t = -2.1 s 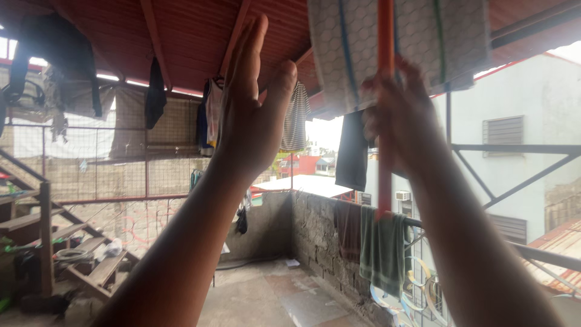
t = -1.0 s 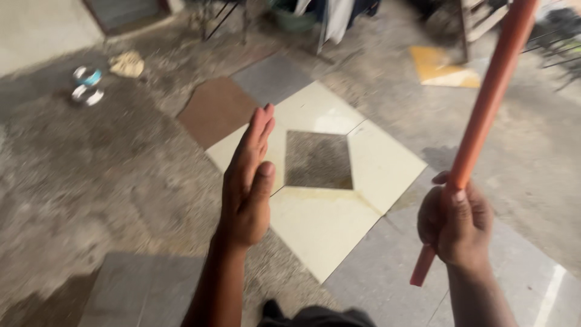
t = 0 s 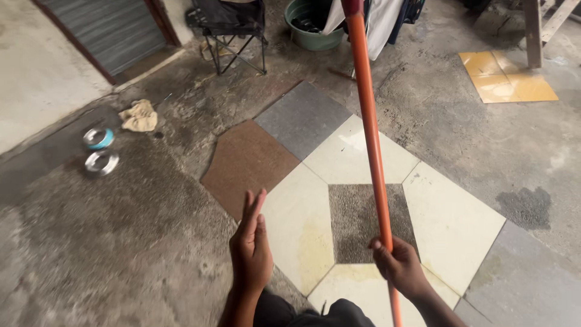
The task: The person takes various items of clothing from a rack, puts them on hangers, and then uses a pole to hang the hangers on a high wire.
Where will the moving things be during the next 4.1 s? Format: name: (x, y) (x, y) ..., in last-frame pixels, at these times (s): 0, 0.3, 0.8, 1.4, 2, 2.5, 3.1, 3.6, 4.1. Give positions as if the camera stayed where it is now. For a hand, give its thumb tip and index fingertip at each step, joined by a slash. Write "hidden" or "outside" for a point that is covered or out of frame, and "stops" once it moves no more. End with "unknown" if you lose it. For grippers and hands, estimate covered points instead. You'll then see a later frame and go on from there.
orange pole with hook: (369, 123) (351, 79) (394, 50) (427, 26) (512, 14) outside outside outside outside
left hand: (262, 218)/(264, 194) (256, 120)/(260, 109) (286, 60)/(292, 51) (354, 14)/(363, 1) outside outside outside outside outside
right hand: (376, 244)/(371, 248) (356, 158)/(351, 161) (353, 113)/(353, 117) (390, 72)/(386, 84) (465, 63)/(462, 70) outside/(484, 1) outside outside outside

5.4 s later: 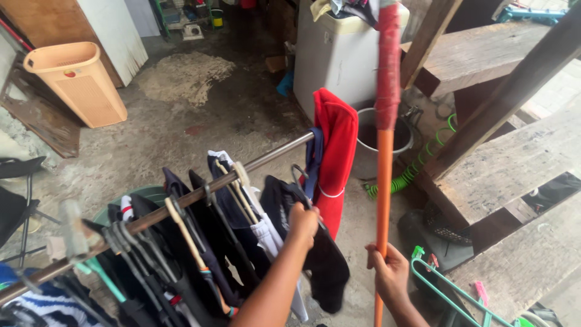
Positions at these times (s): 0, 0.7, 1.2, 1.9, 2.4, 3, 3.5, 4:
orange pole with hook: (385, 159) (244, 194) outside outside hidden hidden hidden hidden
black shorts on black hanger: (313, 245) outside outside hidden hidden hidden hidden hidden
left hand: (316, 208)/(314, 204) outside outside unknown
right hand: (371, 249)/(367, 249) (248, 310)/(249, 310) outside outside unknown

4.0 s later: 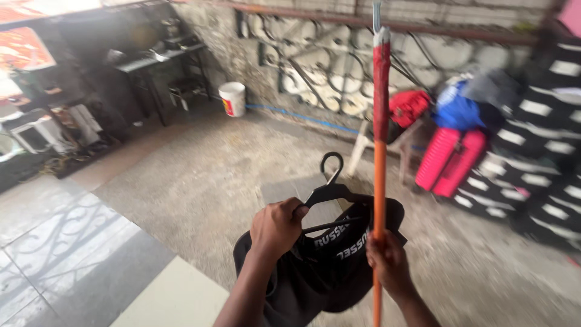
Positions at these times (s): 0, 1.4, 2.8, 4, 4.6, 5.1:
orange pole with hook: (379, 168) (183, 92) outside outside outside outside
black shorts on black hanger: (318, 263) (125, 50) outside outside outside outside
left hand: (305, 206)/(302, 208) outside/(77, 1) outside outside outside outside
right hand: (371, 240)/(367, 239) (207, 109)/(211, 115) outside outside outside outside

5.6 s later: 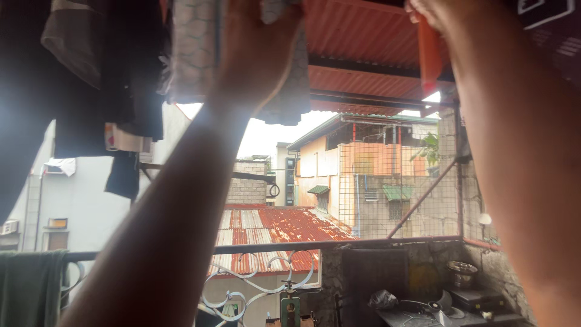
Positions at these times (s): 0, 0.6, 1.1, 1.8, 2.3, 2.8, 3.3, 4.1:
orange pole with hook: (428, 41) (437, 64) (392, 114) outside hidden hidden hidden hidden
left hand: (300, 1)/outside (302, 13)/outside (334, 92)/(300, 27) unknown
right hand: outside outside (404, 136)/(390, 118) outside unknown

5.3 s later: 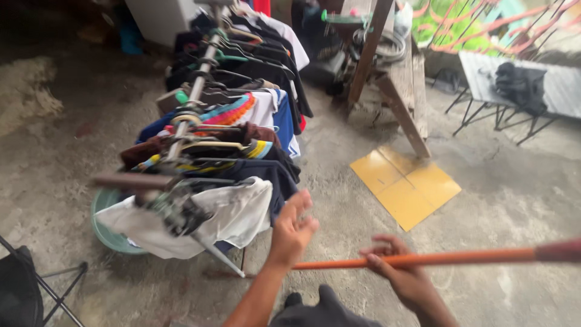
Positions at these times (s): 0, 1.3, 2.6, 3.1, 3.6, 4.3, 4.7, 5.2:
orange pole with hook: (463, 258) (353, 27) (334, 19) (330, 25) (324, 27) (340, 30) (328, 59) (300, 131)
white shirt and navy garment on cream hangers: (283, 38) (283, 38) (277, 64) (278, 70) (270, 76) (294, 59) (306, 98) (340, 180)
left hand: (316, 226)/(308, 196) (313, 58)/(301, 46) (257, 30)/(249, 36) (247, 17)/(235, 20) (238, 25)/(238, 27) (297, 34)/(294, 35) (304, 66)/(292, 65) (361, 168)/(339, 174)
right hand: (372, 258)/(372, 241) (336, 56)/(330, 62) (326, 40)/(321, 42) (322, 47)/(318, 50) (319, 53)/(316, 56) (331, 57)/(327, 59) (297, 80)/(291, 83) (335, 161)/(330, 169)

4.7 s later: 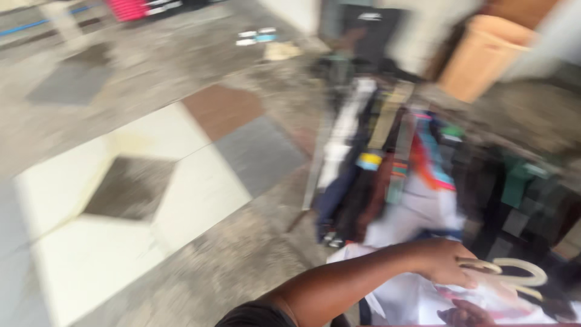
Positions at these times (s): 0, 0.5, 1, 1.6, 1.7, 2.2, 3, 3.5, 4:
orange pole with hook: outside (304, 164) (184, 55) outside outside outside outside outside outside
white shirt and navy garment on cream hangers: (427, 295) (224, 191) (132, 111) (114, 52) (109, 42) outside outside outside outside
left hand: (471, 286)/(478, 271) (225, 180)/(232, 156) (137, 93)/(146, 76) (110, 36)/(104, 42) (99, 23)/(93, 31) outside outside outside outside
right hand: (454, 281)/(451, 271) (264, 195)/(260, 189) (166, 90)/(169, 95) (128, 27)/(130, 19) (127, 27)/(126, 25) outside outside outside outside

